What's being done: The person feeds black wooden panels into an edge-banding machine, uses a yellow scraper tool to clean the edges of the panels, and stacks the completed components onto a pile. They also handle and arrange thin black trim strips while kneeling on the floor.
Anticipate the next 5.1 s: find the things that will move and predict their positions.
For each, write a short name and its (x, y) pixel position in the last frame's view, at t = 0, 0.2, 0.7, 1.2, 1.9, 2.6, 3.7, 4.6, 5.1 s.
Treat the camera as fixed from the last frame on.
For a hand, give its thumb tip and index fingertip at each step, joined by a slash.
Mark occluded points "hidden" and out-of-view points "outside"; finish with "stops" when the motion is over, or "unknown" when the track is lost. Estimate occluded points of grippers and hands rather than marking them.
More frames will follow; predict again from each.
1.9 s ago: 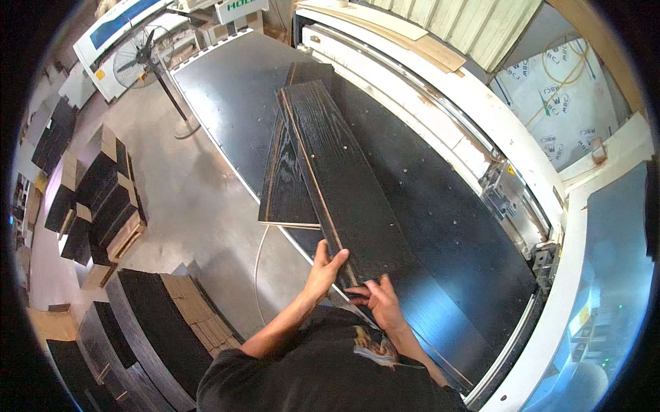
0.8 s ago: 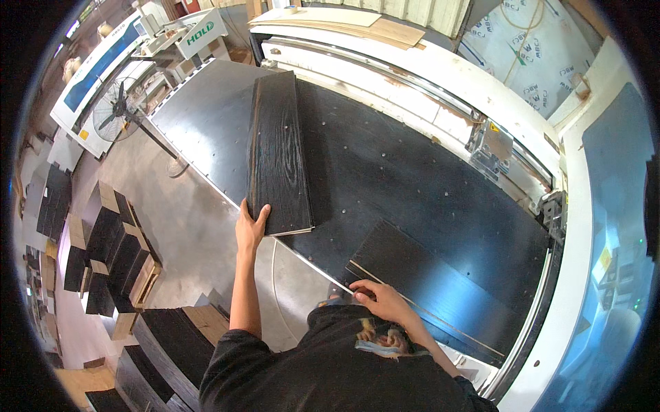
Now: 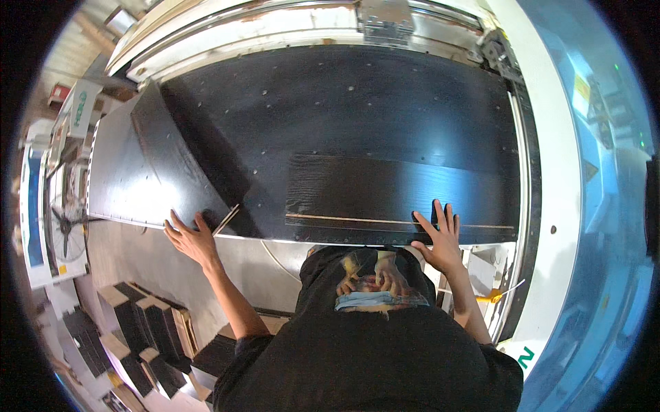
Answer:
black wooden panel with groove: (397, 196) (409, 192) (432, 102) (442, 66) (442, 71) (440, 73) (444, 73) (487, 83) (487, 83)
left hand: (196, 211)/(172, 211) (293, 194)/(277, 170) (349, 128)/(336, 93) (365, 89)/(362, 69) (380, 82)/(378, 63) (387, 84)/(361, 59) (380, 84)/(354, 59) (371, 72)/(354, 54) (374, 68)/(361, 49)
right hand: (414, 242)/(417, 215) (419, 226)/(418, 204) (440, 127)/(445, 109) (459, 94)/(476, 88) (461, 97)/(491, 94) (460, 98)/(490, 93) (453, 94)/(485, 91) (439, 192)/(447, 183) (382, 297)/(382, 298)

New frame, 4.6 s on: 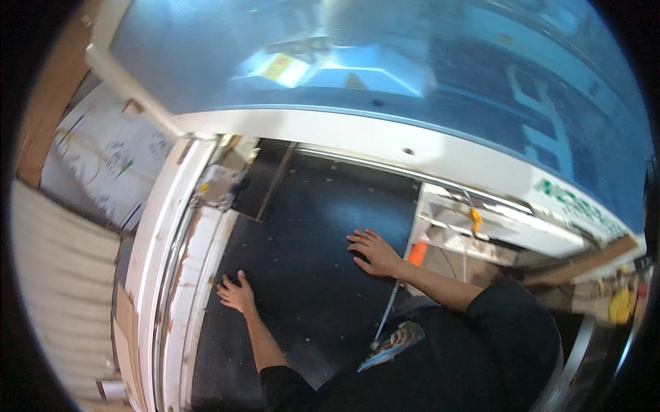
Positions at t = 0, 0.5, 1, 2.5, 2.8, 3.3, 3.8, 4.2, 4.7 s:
left hand: (242, 272)/(224, 276) (240, 266)/(222, 267) (332, 270)/(312, 264) (561, 369)/(572, 361) (556, 367)/(567, 360) stops
right hand: (356, 259)/(350, 249) (452, 314)/(455, 312) (459, 359)/(456, 360) outside outside unknown

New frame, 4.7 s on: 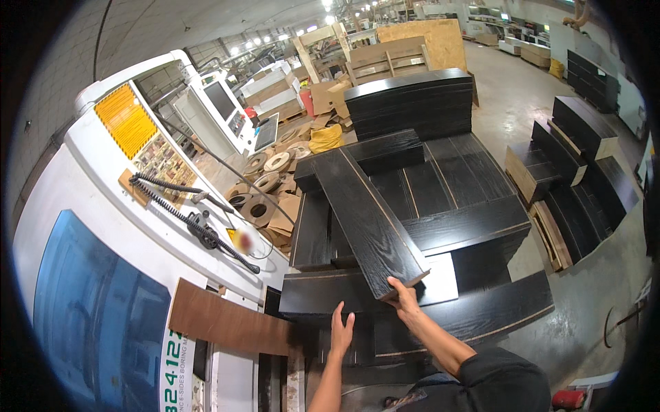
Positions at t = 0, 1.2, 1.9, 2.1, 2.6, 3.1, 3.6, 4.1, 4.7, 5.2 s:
small stack of black wooden panels: (368, 221) (370, 315) (360, 374) (363, 404) outside outside outside outside hidden outside
left hand: (353, 315)/(342, 302) (341, 398)/(354, 387) outside outside unknown
right hand: (389, 281)/(391, 279) (387, 410)/(383, 407) (395, 334)/(392, 342) (382, 338)/(377, 347) outside outside outside outside outside outside

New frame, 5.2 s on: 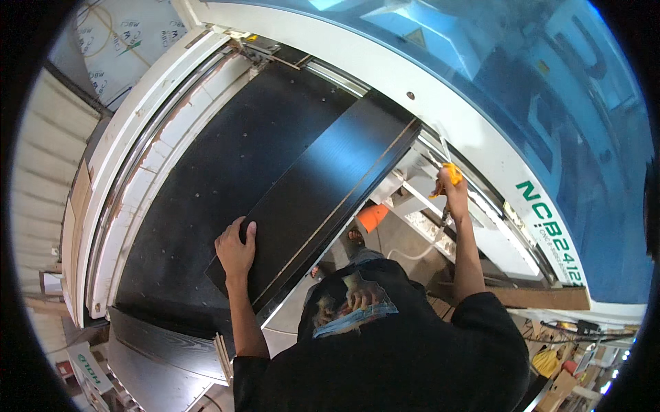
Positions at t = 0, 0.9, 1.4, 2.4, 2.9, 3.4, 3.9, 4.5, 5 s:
black wooden panel with groove: (291, 56) (291, 56) (291, 56) (291, 56) (291, 56) (291, 56) (291, 56) (291, 56) (237, 107)
small stack of black wooden panels: (315, 201) (315, 201) (318, 191) (312, 204) (308, 212) (294, 229) (286, 234) (280, 234) (298, 198)
yellow air blow gun: (452, 174) (419, 222) (395, 200) (382, 254) (403, 242) (368, 278) (368, 273) (338, 156) (328, 168)
left hand: (253, 225)/(242, 219) (249, 226)/(238, 222) (317, 154)/(301, 145) (333, 152)/(319, 143) (337, 151)/(323, 143) (293, 183)/(285, 181) (298, 178)/(290, 177) (292, 186)/(286, 185) (240, 128)/(226, 117)
right hand: (443, 170)/(438, 177) (409, 225)/(411, 234) (383, 200)/(382, 204) (372, 263)/(380, 255) (391, 250)/(399, 251) (359, 289)/(368, 277) (355, 286)/(369, 276) (333, 166)/(353, 166) (321, 183)/(338, 180)

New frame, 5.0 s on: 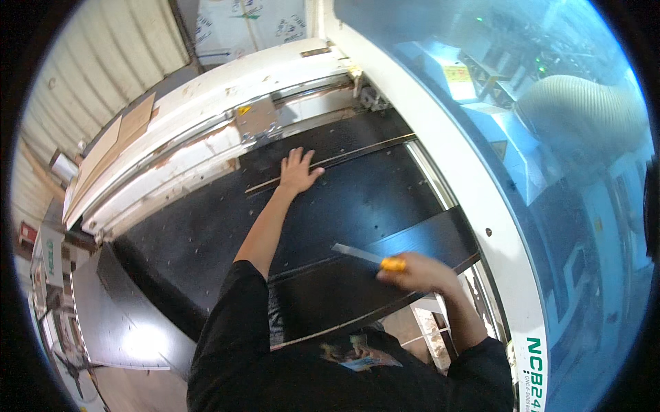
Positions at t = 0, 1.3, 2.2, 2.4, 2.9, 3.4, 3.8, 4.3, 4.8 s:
black wooden panel with groove: (328, 149) hidden hidden (296, 197) (289, 193) (281, 204) (235, 270) (168, 309) (162, 322)
yellow air blow gun: (392, 265) (411, 292) (473, 307) (476, 301) hidden hidden hidden hidden hidden
right hand: (380, 276)/(393, 276) (387, 276)/(398, 272) (466, 298)/(471, 298) (470, 290)/(478, 286) (384, 189)/(391, 173) (387, 170)/(394, 167) (365, 193)/(371, 186) (259, 310)/(255, 301) (262, 348)/(254, 341)

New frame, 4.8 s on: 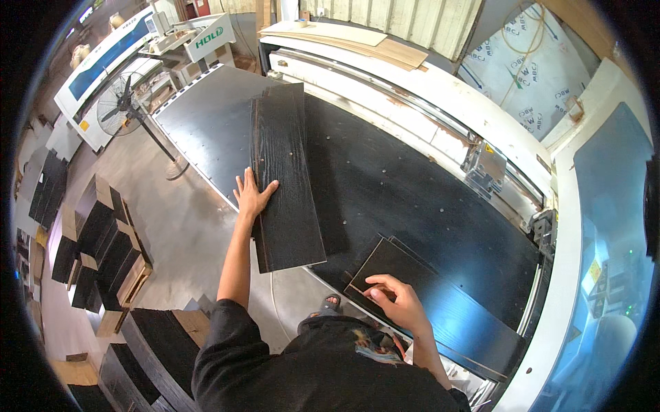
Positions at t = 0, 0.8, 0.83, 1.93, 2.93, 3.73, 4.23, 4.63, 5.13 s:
black wooden panel with groove: (287, 180) (289, 185) (289, 185) (280, 170) (282, 159) (308, 167) stops
black wooden panel with groove: hidden hidden hidden hidden hidden (442, 314) (449, 309) (462, 292) (466, 264)
left hand: (278, 183)/(247, 169) (279, 191)/(250, 176) (278, 193)/(249, 178) (277, 188)/(259, 164) (265, 212)/(253, 195) outside/(426, 361) outside/(504, 343) (455, 389)/(489, 327) (489, 328)/(495, 305)
right hand: (373, 292)/(368, 281) (323, 270)/(340, 244) (319, 272)/(336, 246) (310, 238)/(322, 220) (308, 225)/(314, 207) (423, 318)/(437, 301) (436, 321)/(448, 306) (438, 314)/(454, 293) (462, 283)/(467, 267)

